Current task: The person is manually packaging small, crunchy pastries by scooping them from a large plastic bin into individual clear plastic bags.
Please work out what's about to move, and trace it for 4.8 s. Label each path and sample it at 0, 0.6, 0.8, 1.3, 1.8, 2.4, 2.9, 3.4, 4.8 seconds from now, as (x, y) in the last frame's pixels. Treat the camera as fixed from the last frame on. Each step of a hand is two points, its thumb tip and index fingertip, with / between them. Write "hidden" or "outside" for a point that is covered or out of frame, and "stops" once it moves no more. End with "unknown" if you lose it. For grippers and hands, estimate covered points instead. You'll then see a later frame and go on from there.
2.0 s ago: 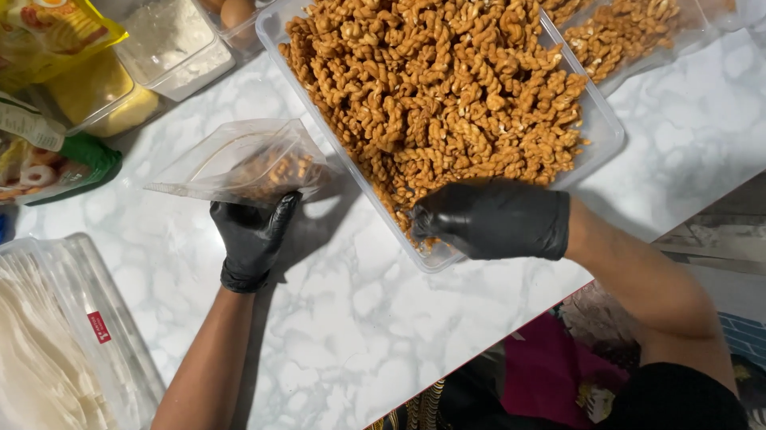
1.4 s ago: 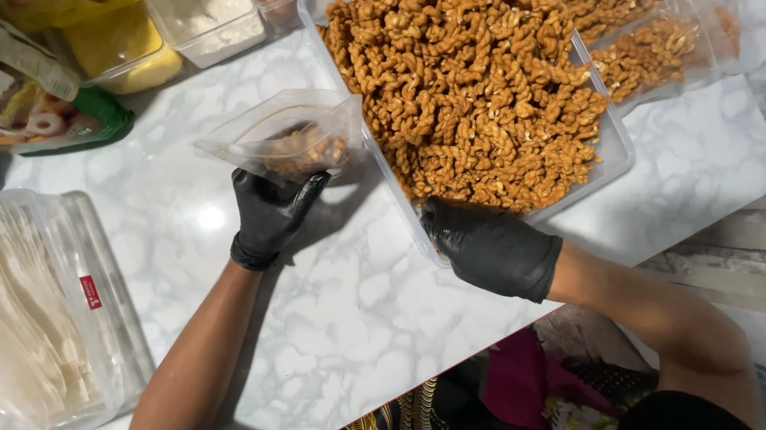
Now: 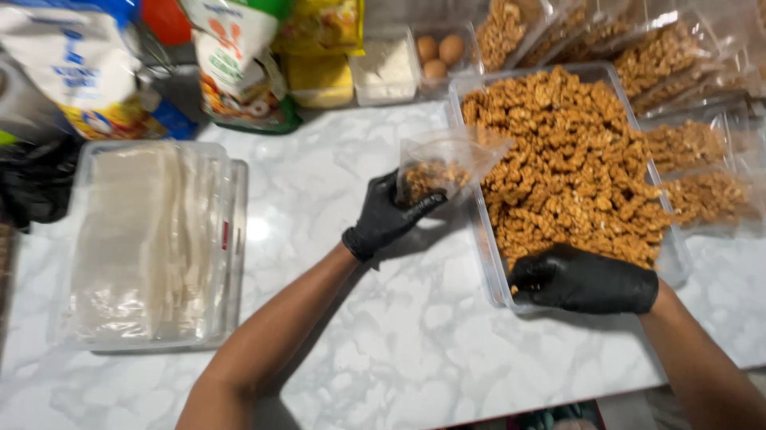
clear plastic bag of pastries: (443, 170) (448, 163) (453, 171) (453, 189) (463, 196) (459, 197) (455, 192) (447, 186) (437, 185)
left hand: (440, 197)/(430, 164) (445, 196)/(434, 177) (447, 203)/(437, 186) (450, 215)/(447, 183) (457, 230)/(456, 187) (459, 230)/(451, 199) (454, 223)/(441, 194) (451, 210)/(433, 177) (462, 211)/(445, 178)
right hand: (516, 304)/(511, 291) (598, 244)/(591, 245) unknown

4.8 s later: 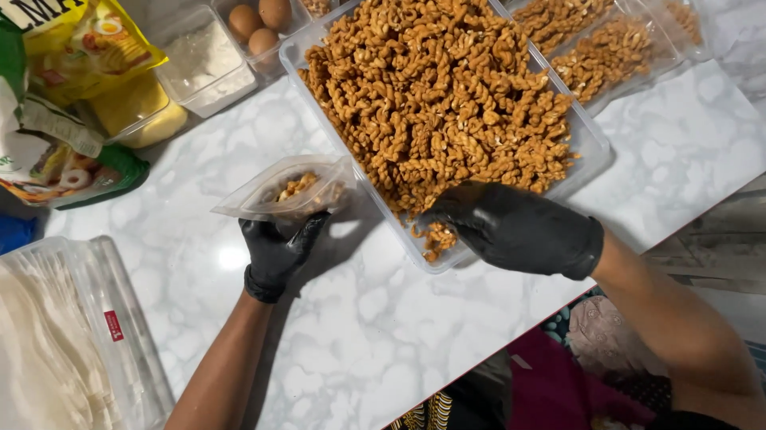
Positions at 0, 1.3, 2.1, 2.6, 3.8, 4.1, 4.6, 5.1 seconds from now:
clear plastic bag of pastries: (293, 191) (277, 204) (292, 183) (305, 178) stops
small twisted golden pastry: hidden hidden (440, 244) (433, 245) (272, 158) (251, 153) hidden hidden
left hand: (337, 206)/(300, 180) (320, 221)/(279, 189) (331, 207)/(291, 175) (325, 210)/(300, 189) (319, 219)/(296, 190) (317, 222)/(298, 192) (317, 223)/(294, 185) (315, 222)/(295, 185)
right hand: (452, 223)/(426, 220) (447, 263)/(432, 242) (425, 256)/(409, 249) (419, 264)/(409, 244) (256, 199)/(254, 184) (225, 183)/(225, 170) (213, 185)/(218, 171) (253, 169)/(231, 145)

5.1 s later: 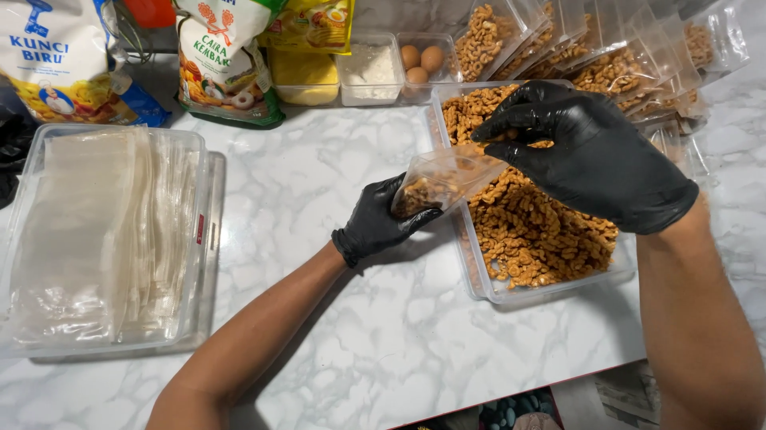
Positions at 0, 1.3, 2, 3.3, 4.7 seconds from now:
clear plastic bag of pastries: (446, 182) (430, 186) (431, 186) (442, 184) (439, 183)
right hand: (489, 149)/(485, 128) (446, 179)/(435, 161) (450, 180)/(440, 165) (523, 154)/(515, 138) (524, 257)/(519, 244)

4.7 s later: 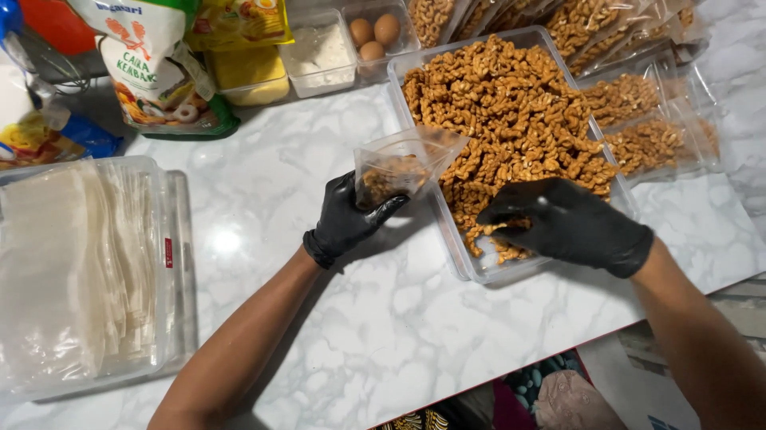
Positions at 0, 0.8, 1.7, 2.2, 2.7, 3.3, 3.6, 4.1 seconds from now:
clear plastic bag of pastries: (401, 167) (399, 172) (380, 171) (376, 180) (334, 188) (371, 168) (382, 160) (379, 139)
left hand: (402, 200)/(389, 175) (400, 203)/(387, 175) (400, 198)/(388, 184) (422, 203)/(418, 189) (386, 218)/(366, 192) (406, 196)/(393, 164) (412, 194)/(398, 169) (405, 189)/(386, 157)
right hand: (494, 236)/(487, 223) (406, 162)/(399, 142) (413, 171)/(411, 162) (419, 190)/(427, 165) (524, 169)/(515, 134) (529, 174)/(518, 156) (469, 244)/(477, 224) (461, 252)/(463, 223)

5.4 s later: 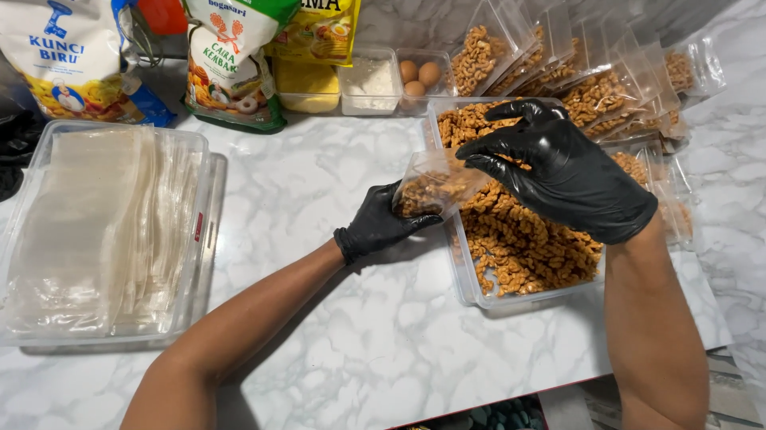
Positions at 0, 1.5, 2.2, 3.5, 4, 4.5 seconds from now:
clear plastic bag of pastries: (437, 188) (419, 185) (369, 171) (389, 173) stops
left hand: (433, 220)/(425, 194) (434, 212)/(427, 180) (394, 214)/(355, 158) (421, 215)/(390, 167) (427, 216)/(403, 172) (422, 215)/(397, 171)
right hand: (488, 159)/(463, 144) (537, 172)/(543, 160) (487, 229)/(505, 217) (525, 212)/(536, 195) (514, 242)/(499, 229) (458, 257)/(462, 229)

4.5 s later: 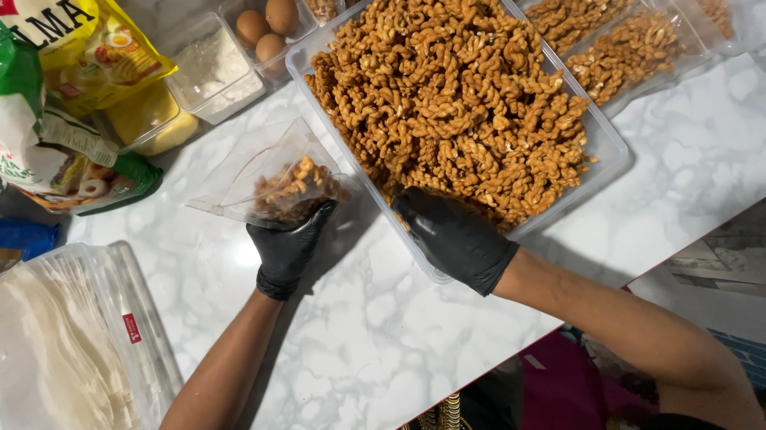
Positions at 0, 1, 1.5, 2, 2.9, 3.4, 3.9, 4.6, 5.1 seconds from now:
clear plastic bag of pastries: (278, 179) (286, 178) (311, 184) (324, 192) (299, 199) (294, 198) (266, 197) (302, 214) (327, 194)
left hand: (337, 207)/(283, 173) (345, 201)/(298, 173) (343, 224)/(303, 178) (349, 223)/(320, 202) (356, 218)/(312, 190) (353, 216)/(319, 197) (320, 217)/(284, 186) (353, 229)/(325, 176) (361, 224)/(329, 192)
right hand: (402, 230)/(388, 201) (410, 225)/(417, 214) (459, 149)/(433, 158) (295, 203)/(257, 166) (419, 228)/(412, 208) (397, 223)/(400, 199) (344, 193)/(366, 172) (309, 193)/(333, 179) (420, 229)/(420, 209)

